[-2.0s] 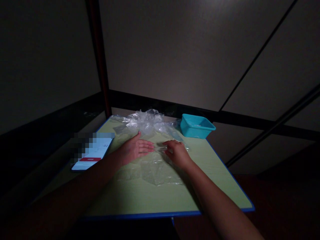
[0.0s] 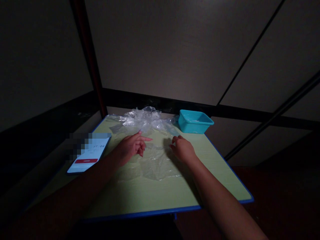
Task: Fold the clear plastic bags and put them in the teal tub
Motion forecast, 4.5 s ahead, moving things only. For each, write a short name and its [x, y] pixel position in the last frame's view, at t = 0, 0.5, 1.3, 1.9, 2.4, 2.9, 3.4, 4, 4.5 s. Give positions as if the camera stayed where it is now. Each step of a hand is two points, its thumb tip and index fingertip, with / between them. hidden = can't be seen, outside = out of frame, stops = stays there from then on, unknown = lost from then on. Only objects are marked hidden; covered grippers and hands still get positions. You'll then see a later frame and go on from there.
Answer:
left hand: [142, 131]/[150, 140] [147, 137]/[150, 139] [153, 148]/[154, 150] [150, 152]/[151, 153] [148, 151]/[148, 154] [147, 152]/[152, 144] [148, 153]/[153, 145] [150, 164]/[147, 160] [151, 164]/[149, 160]
right hand: [171, 144]/[173, 142] [169, 147]/[168, 144] [156, 166]/[154, 148] [153, 170]/[151, 149] [154, 163]/[156, 144] [153, 167]/[152, 148] [156, 161]/[165, 144] [154, 176]/[151, 151] unknown

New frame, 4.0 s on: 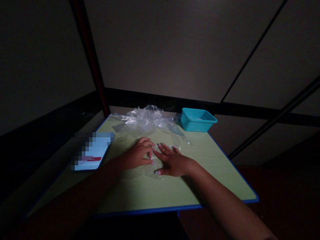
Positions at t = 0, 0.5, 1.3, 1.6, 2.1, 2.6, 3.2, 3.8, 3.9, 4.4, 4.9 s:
left hand: [152, 162]/[150, 159] [153, 163]/[151, 159] [155, 157]/[153, 158] [152, 145]/[151, 148] [139, 133]/[140, 134] [156, 162]/[160, 147] [154, 168]/[159, 149] [145, 132]/[149, 134] [137, 127]/[145, 132] [137, 128]/[145, 135] [140, 129]/[148, 137]

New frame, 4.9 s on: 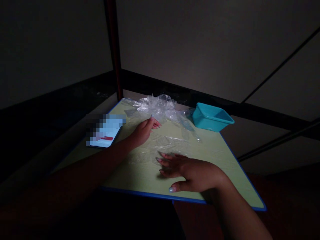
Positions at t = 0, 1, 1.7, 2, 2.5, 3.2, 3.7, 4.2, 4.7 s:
clear plastic bag: [159, 149] [165, 146] [164, 145] [165, 144] stops
left hand: [153, 117]/[159, 126] [168, 149]/[169, 146] [160, 151]/[158, 151] [160, 143]/[156, 145] [159, 137]/[156, 140] [154, 137]/[154, 139] [156, 135]/[154, 138] stops
right hand: [172, 193]/[157, 178] [168, 161]/[168, 165] [170, 156]/[164, 150] [175, 156]/[174, 149] [184, 145]/[184, 149] [186, 144]/[184, 144] [189, 141]/[185, 141] [184, 140]/[186, 141] [184, 131]/[186, 132]

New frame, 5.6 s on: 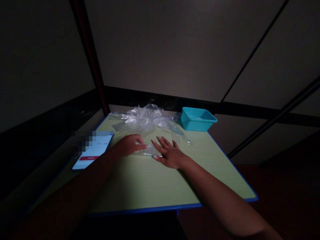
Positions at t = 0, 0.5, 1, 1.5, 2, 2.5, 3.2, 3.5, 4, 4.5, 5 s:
left hand: [148, 147]/[143, 145] [139, 153]/[142, 144] [137, 134]/[137, 129] [170, 178]/[172, 152] [168, 170]/[159, 150] [158, 157]/[152, 142] [162, 167]/[160, 148] [161, 167]/[160, 149] [157, 154]/[157, 139] [152, 154]/[154, 142] [141, 134]/[141, 134]

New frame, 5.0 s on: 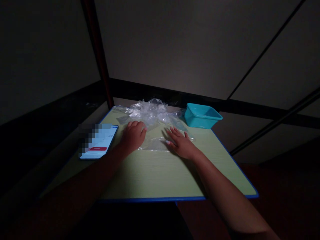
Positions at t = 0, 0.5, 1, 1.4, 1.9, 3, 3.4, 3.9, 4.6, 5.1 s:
left hand: [145, 128]/[145, 128] [150, 136]/[149, 135] [153, 142]/[150, 137] [155, 141]/[152, 140] [155, 141]/[153, 140] [155, 140]/[155, 141] [152, 140]/[154, 136] [151, 140]/[154, 140] [151, 140]/[154, 140] [150, 139]/[152, 138]
right hand: [167, 143]/[166, 131] [185, 134]/[183, 134] [184, 136]/[181, 136] [182, 140]/[184, 141] [186, 139]/[183, 139] [181, 142]/[179, 143] [184, 144]/[179, 142] [183, 141]/[179, 137] [183, 131]/[182, 129] [160, 148]/[159, 135]

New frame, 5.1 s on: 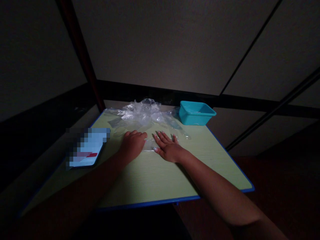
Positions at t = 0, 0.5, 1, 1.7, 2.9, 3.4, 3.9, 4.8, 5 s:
left hand: [144, 141]/[146, 139] [170, 169]/[168, 144] [166, 164]/[163, 145] [162, 155]/[157, 133] [147, 146]/[149, 135] [146, 149]/[150, 139] [139, 135]/[138, 130] [139, 140]/[135, 140] [139, 142]/[134, 141]
right hand: [154, 149]/[153, 135] [156, 155]/[154, 136] [154, 158]/[154, 136] [156, 157]/[155, 136] [155, 146]/[157, 130] [155, 154]/[153, 136] [154, 166]/[153, 141] [165, 135]/[165, 138] [168, 133]/[168, 136]

